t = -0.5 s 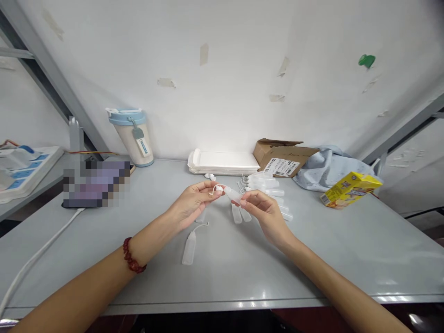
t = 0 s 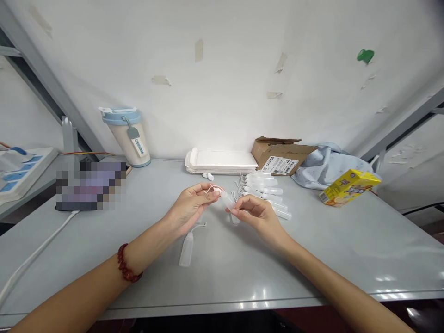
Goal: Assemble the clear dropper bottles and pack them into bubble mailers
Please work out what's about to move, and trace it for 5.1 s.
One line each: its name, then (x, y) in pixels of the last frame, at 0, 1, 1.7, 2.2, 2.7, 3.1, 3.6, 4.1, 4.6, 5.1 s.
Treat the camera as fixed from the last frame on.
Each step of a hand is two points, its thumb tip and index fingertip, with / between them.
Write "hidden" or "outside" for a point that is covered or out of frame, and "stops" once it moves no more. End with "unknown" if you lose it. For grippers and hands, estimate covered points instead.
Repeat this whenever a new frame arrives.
clear dropper bottle with white cap: (228, 200) (227, 206) (227, 207) stops
left hand: (220, 192)/(219, 189) (224, 199)/(220, 197) (222, 200)/(223, 193) (224, 200)/(226, 189) (223, 199)/(224, 189) (224, 199)/(227, 192) (222, 199)/(225, 187) (223, 199)/(225, 191) (224, 201)/(224, 194) (223, 201)/(223, 197)

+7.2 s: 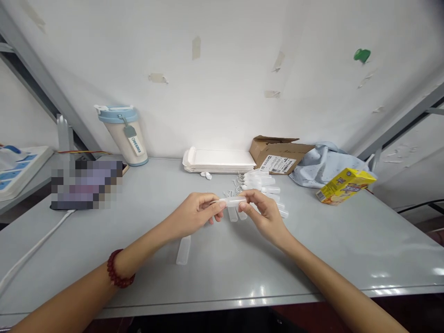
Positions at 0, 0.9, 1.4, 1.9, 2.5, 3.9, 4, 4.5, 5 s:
clear dropper bottle with white cap: (234, 201) (234, 207) (234, 200) (242, 195) (243, 195) (252, 203) stops
clear dropper bottle: (196, 216) (196, 216) (196, 216) (196, 216) (196, 216) (214, 210) (214, 209) (218, 202) (218, 208)
white needle-tip cap: (203, 174) (203, 174) (203, 174) (204, 174) (204, 175) (197, 181) (198, 181) (209, 188) (217, 195)
left hand: (226, 202)/(225, 216) (224, 214)/(224, 216) (218, 201)/(220, 192) (201, 181)/(208, 174) (200, 181)/(208, 176) (201, 184)/(201, 182) (203, 182)/(200, 181) (213, 189)/(211, 186) (220, 197)/(219, 195)
right hand: (242, 202)/(238, 203) (241, 201)/(244, 215) (242, 196)/(240, 200) (241, 200)/(250, 201) (244, 199)/(249, 202) (210, 224)/(209, 217) (213, 222)/(210, 217) (218, 218)/(213, 215) (222, 223)/(216, 221)

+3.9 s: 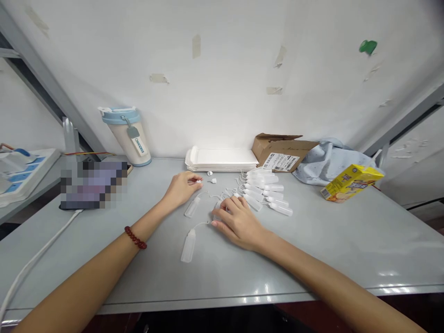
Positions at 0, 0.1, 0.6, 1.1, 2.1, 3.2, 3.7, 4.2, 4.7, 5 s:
clear dropper bottle: (217, 209) (218, 208) (222, 201) (222, 207) (223, 206) (224, 208) (224, 206) (230, 201) stops
white needle-tip cap: (201, 180) (201, 180) (213, 187) (220, 193) (222, 195) (222, 197) (220, 199) (223, 200) stops
left hand: (204, 183)/(204, 181) (206, 181)/(203, 180) (216, 187)/(214, 185) (223, 195)/(222, 194) (222, 196)/(225, 183) (225, 197)/(225, 191) (222, 195)/(225, 193) (225, 196)/(221, 211) (226, 201)/(229, 203) (226, 199)/(223, 212)
right hand: (214, 223)/(213, 216) (216, 221)/(213, 216) (222, 217)/(217, 214) (226, 221)/(220, 220) (227, 220)/(220, 217) (228, 223)/(221, 221) (234, 220)/(223, 219) (244, 206)/(232, 210) (245, 194)/(241, 198) (243, 199)/(236, 197)

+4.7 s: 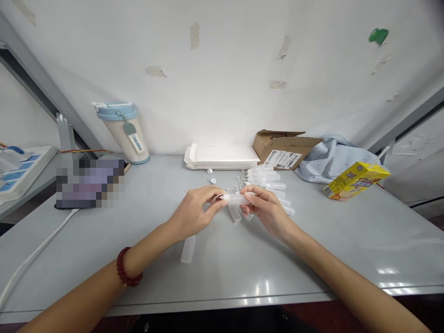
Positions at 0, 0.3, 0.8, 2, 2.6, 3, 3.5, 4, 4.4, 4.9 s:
clear dropper bottle: (236, 199) (233, 200) (235, 201) (250, 189) (253, 193) stops
clear dropper bottle: (188, 248) (188, 248) (188, 248) (188, 248) (188, 248) (187, 247) (206, 235) (218, 213) (219, 212) (222, 211)
white needle-tip cap: (213, 180) (213, 180) (213, 180) hidden (208, 181) (211, 184) (209, 182) (217, 195) (216, 200) (217, 201)
left hand: (227, 200)/(229, 202) (226, 197)/(223, 212) (229, 198)/(223, 217) (216, 187)/(219, 187) (215, 186)/(216, 194) (215, 185)/(217, 193) (212, 183)/(217, 183) (221, 190)/(222, 192) (220, 197)/(224, 198) (222, 198)/(220, 204)
right hand: (246, 192)/(242, 197) (243, 198)/(237, 195) (241, 204)/(233, 197) (251, 190)/(250, 193) (220, 238)/(211, 222) (199, 287)/(183, 248) (205, 262)/(203, 249) (220, 233)/(216, 228) (225, 230)/(219, 229) (228, 229)/(220, 227)

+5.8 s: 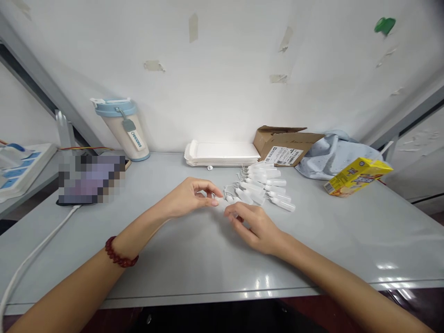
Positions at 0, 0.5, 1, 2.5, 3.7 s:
clear dropper bottle: (225, 206) (225, 203) (228, 202) (235, 199) (234, 199)
left hand: (222, 202)/(222, 198) (223, 193)/(215, 206) (223, 198)/(227, 197) (225, 190)/(219, 209) (228, 192)/(222, 211)
right hand: (234, 219)/(225, 220) (237, 216)/(229, 218) (237, 205)/(233, 209) (235, 206)/(232, 195) (237, 202)/(231, 196)

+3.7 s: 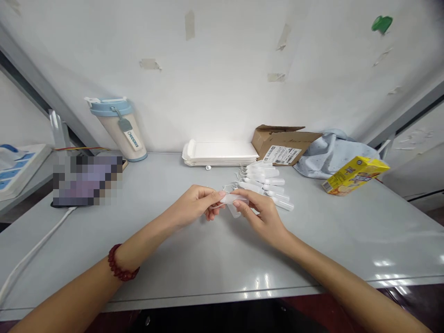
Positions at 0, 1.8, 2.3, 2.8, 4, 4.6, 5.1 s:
clear dropper bottle: (232, 199) (256, 184) hidden hidden hidden hidden hidden
clear dropper bottle: hidden (190, 203) (190, 203) (189, 206) (208, 200) (213, 194) (214, 192)
white needle-tip cap: (208, 167) (208, 167) hidden hidden (204, 183) (204, 187) (204, 183)
left hand: (226, 192)/(220, 212) (201, 176)/(205, 172) (211, 169)/(212, 170) (208, 173)/(207, 167) (207, 186)/(209, 182) (207, 189)/(215, 184) (207, 186)/(212, 180)
right hand: (235, 201)/(229, 196) (254, 181)/(253, 180) (239, 193)/(235, 191) (190, 214)/(188, 205) (212, 211)/(205, 210) (216, 202)/(212, 198) (215, 200)/(209, 186)

